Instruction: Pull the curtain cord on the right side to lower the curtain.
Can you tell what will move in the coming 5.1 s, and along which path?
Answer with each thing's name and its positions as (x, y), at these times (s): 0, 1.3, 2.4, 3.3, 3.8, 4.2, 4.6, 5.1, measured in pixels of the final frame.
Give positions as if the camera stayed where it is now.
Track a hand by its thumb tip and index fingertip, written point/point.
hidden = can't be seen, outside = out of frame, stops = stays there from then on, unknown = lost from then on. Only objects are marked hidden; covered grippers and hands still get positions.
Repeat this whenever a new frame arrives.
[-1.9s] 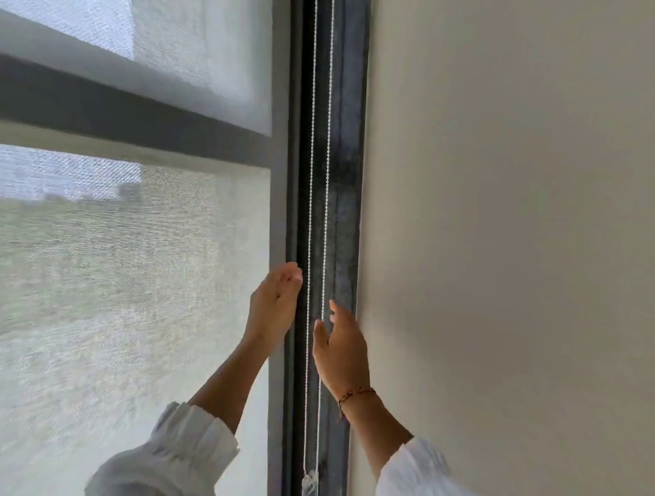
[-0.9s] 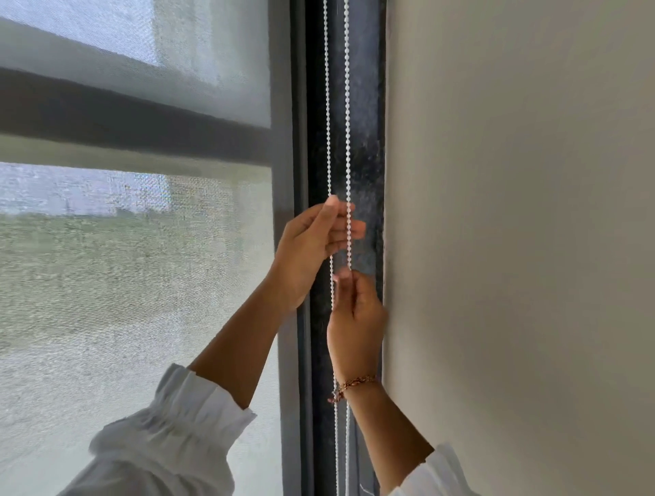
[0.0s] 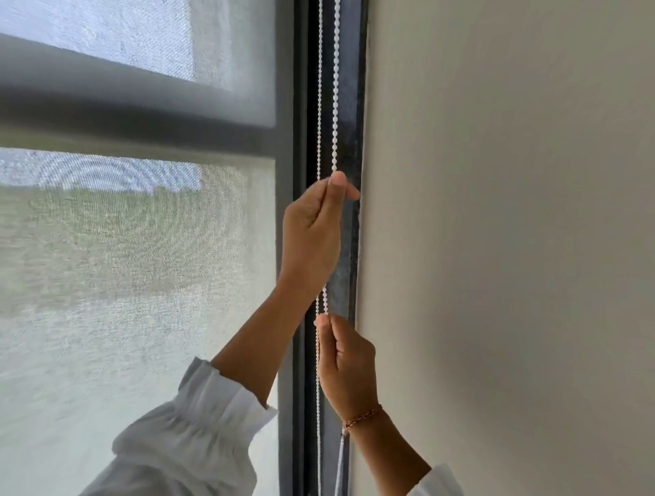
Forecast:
white beaded blind cord: (326, 291) (382, 184) (368, 205) (367, 180) (348, 114) (350, 223) (355, 239) (346, 239)
grey roller blind: (143, 245) (73, 253) (58, 200) (67, 185) (51, 209) (54, 216) (55, 221) (62, 206)
left hand: (335, 173)/(362, 195) (332, 123)/(382, 131) (384, 272)/(403, 307) outside (362, 106)/(390, 145) (354, 310)/(381, 337) (282, 159)/(345, 183) (370, 58)/(406, 111)
right hand: (323, 316)/(313, 327) (403, 181)/(372, 188) outside (378, 226)/(356, 207) (421, 141)/(358, 139) (374, 45)/(348, 47) (402, 96)/(371, 96) (351, 284)/(325, 278)

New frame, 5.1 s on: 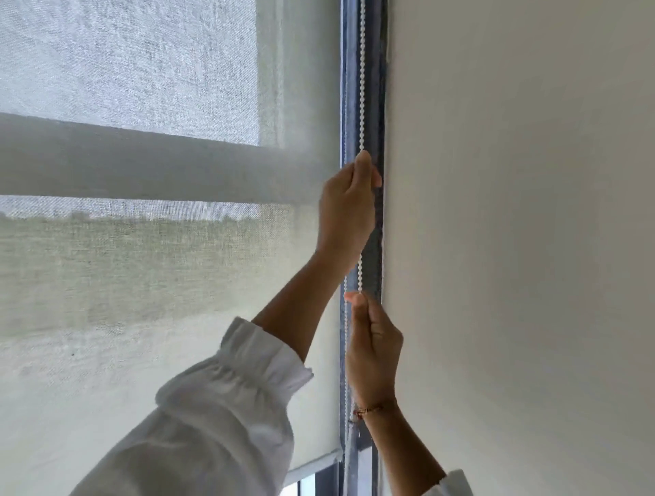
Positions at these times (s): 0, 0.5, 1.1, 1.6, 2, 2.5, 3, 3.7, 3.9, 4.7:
white beaded blind cord: (360, 266) (365, 252) (368, 256) (371, 245) (361, 251) (360, 250) (372, 204) (373, 244) (369, 180) (393, 242)
grey roller blind: (169, 240) (164, 238) (178, 232) (183, 201) (180, 196) (165, 179) (165, 152) (173, 139) (165, 125) (164, 87)
left hand: (364, 152)/(385, 184) (365, 272)/(369, 306) (323, 257)/(360, 270) (377, 153)/(399, 159) (358, 151)/(381, 158) (359, 275)/(378, 290) (321, 155)/(348, 152) (362, 134)/(383, 154) (366, 187)/(388, 208) (346, 227)/(382, 231)
right hand: (358, 299)/(340, 294) (388, 160)/(367, 160) (389, 159)/(369, 162) (370, 300)/(353, 301) (418, 214)/(382, 211) (366, 133)/(348, 131) (368, 216)/(352, 209) (392, 235)/(346, 243) (420, 169)/(373, 172) (406, 147)/(386, 148)

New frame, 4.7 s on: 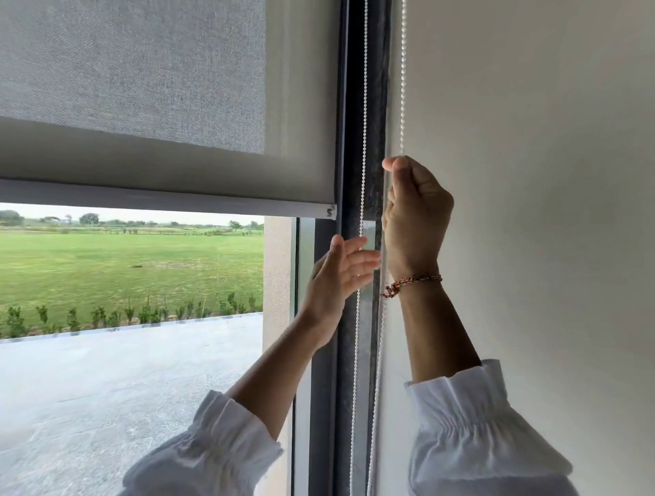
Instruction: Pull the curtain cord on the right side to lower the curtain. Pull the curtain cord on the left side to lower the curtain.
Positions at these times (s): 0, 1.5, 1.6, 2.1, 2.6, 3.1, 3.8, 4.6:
white beaded blind cord: (385, 256) (372, 191) (370, 197) (364, 208) (365, 205) (359, 205) hidden hidden
grey roller blind: (169, 105) (158, 95) (159, 93) (156, 87) (138, 82) (138, 82) (138, 82) hidden
left hand: (340, 239)/(375, 244) (376, 118)/(391, 122) (374, 127)/(389, 132) (370, 148)/(385, 154) (370, 145)/(385, 148) (355, 170)/(354, 164) unknown
right hand: (398, 164)/(379, 165) (373, 201)/(354, 197) (370, 209)/(353, 207) (364, 224)/(349, 217) (363, 219)/(348, 216) (360, 213)/(353, 214) unknown

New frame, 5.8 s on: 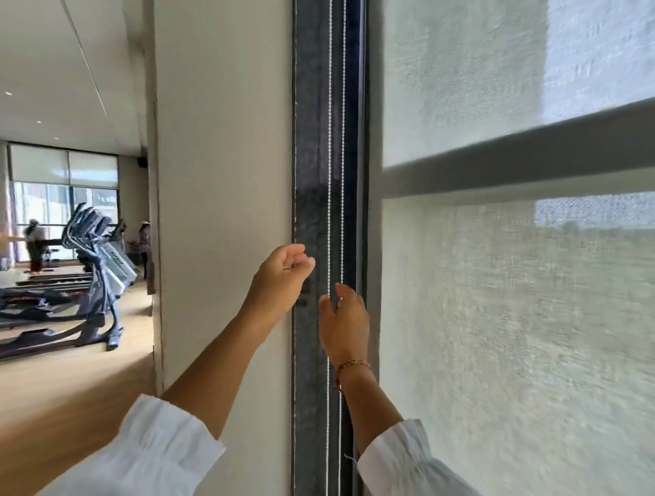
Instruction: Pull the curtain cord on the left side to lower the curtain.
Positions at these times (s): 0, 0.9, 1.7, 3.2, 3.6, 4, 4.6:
white beaded blind cord: (336, 240) (322, 240) (290, 245) (251, 264) (216, 250) (242, 254) (243, 201)
grey roller blind: (514, 245) (479, 237) (464, 262) (529, 257) (459, 289) (460, 280) (439, 261)
left hand: (311, 257)/(308, 245) (323, 162)/(333, 159) (287, 257)/(298, 282) (251, 88)/(246, 127) (190, 118)/(184, 166) (244, 270)/(233, 314) (228, 157)/(258, 158)
right hand: (323, 297)/(330, 288) (319, 272)/(312, 293) (314, 185)/(301, 189) (253, 321)/(233, 322) (290, 228)/(268, 223) (248, 139)/(229, 142) (243, 200)/(221, 205)

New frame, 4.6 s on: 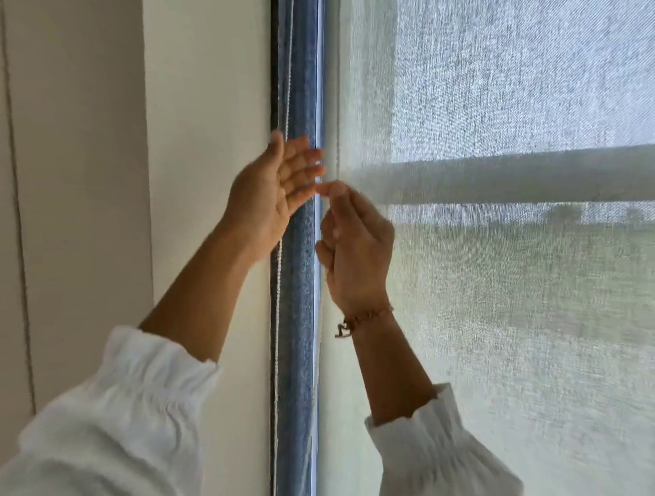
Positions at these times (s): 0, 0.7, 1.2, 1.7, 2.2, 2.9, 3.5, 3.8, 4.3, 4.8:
white beaded blind cord: (334, 189) (310, 218) (322, 201) (333, 233) (337, 184) (324, 245) (320, 274) (321, 237) (310, 268) (302, 249)
grey roller blind: (489, 245) (495, 236) (497, 235) (505, 231) (512, 232) (500, 238) (482, 244) (485, 246) (478, 243) (475, 223)
left hand: (274, 134)/(314, 142) (279, 36)/(286, 82) (319, 197)/(324, 241) (329, 251)/(332, 292) (290, 84)/(330, 100) (312, 123)/(336, 158) (315, 294)/(337, 329) (253, 172)/(296, 182) (310, 129)/(329, 155) (306, 258)/(319, 287)
right hand: (330, 188)/(314, 192) (312, 242)/(289, 247) (361, 149)/(338, 146) (338, 116)/(324, 107) (332, 194)/(313, 192) (315, 274)/(292, 276) (316, 151)/(301, 146) (322, 166)/(302, 164) (304, 321)/(287, 326) (334, 197)/(308, 200)

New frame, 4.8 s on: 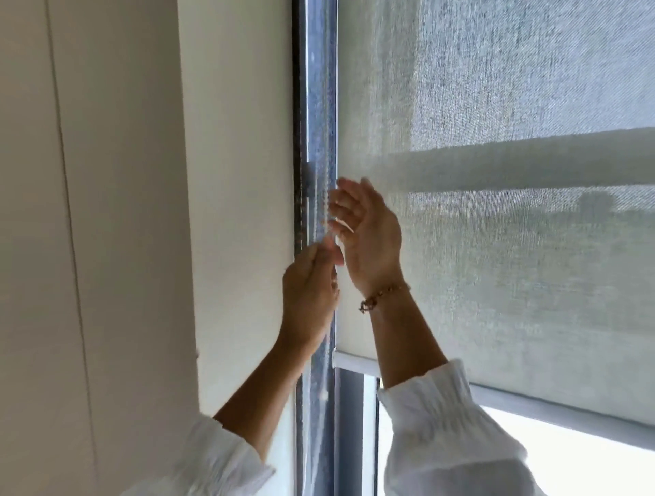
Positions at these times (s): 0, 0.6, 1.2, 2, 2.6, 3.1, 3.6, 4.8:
white beaded blind cord: (326, 233) (328, 262) (330, 222) (311, 218) (315, 229) (311, 231) (326, 154) (311, 200)
grey roller blind: (496, 205) (497, 165) (516, 124) (475, 111) (486, 85) (500, 75) (498, 67) (480, 73)
left hand: (330, 242)/(343, 269) (286, 267)/(318, 277) (334, 63)/(347, 74) (314, 226)/(328, 250) (301, 253)/(324, 278) (294, 74)/(330, 79) (332, 45)/(343, 52) (306, 105)/(306, 124)
right hand: (356, 183)/(331, 187) (338, 152)/(316, 162) (330, 279)/(312, 280) (348, 186)/(322, 186) (328, 128)/(310, 132) (325, 136)/(309, 145) (319, 160)/(301, 168) (309, 211)/(297, 235)

